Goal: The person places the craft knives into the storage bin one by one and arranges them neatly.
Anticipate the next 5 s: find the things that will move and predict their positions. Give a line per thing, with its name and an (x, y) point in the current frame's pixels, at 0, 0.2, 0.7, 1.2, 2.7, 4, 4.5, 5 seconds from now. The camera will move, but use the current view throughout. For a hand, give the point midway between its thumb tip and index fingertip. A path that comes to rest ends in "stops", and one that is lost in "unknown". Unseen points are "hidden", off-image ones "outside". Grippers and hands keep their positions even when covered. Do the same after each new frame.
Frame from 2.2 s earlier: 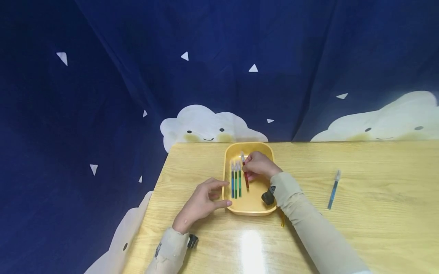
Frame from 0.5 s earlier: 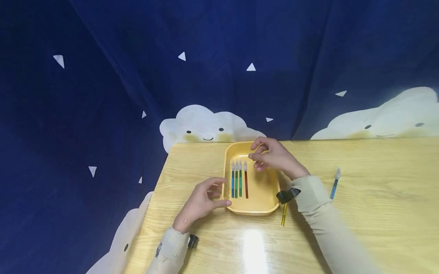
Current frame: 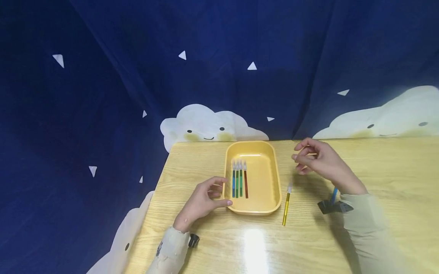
blue craft knife: (335, 193) (335, 193) (335, 193) (332, 188) (331, 181) (249, 165) (249, 176) (249, 180)
right hand: (295, 154) (314, 156) (341, 169) (333, 182) (330, 177) (250, 159) (253, 171) (253, 175)

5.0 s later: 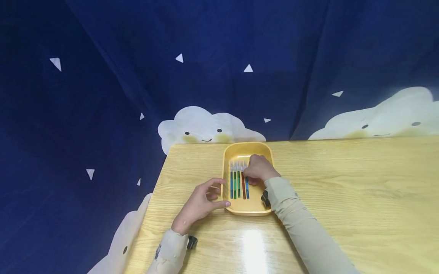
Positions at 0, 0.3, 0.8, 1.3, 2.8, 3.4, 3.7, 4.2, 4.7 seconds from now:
gold craft knife: (283, 212) (283, 212) (283, 212) (283, 212) (295, 201) (293, 180) (266, 171) (247, 172) (250, 177)
right hand: (251, 175) (250, 173) (251, 158) (280, 166) (294, 194) (293, 173) (269, 165) (250, 166) (251, 168)

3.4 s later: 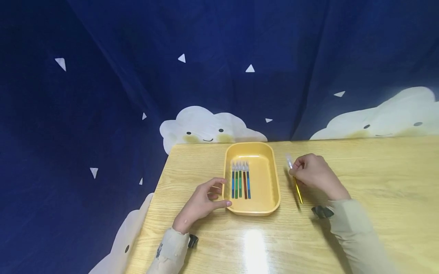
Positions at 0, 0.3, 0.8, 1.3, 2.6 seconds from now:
gold craft knife: (295, 180) (268, 170) (249, 172) (251, 177) (253, 181)
right hand: (294, 173) (270, 164) (252, 166) (253, 168) (249, 155)

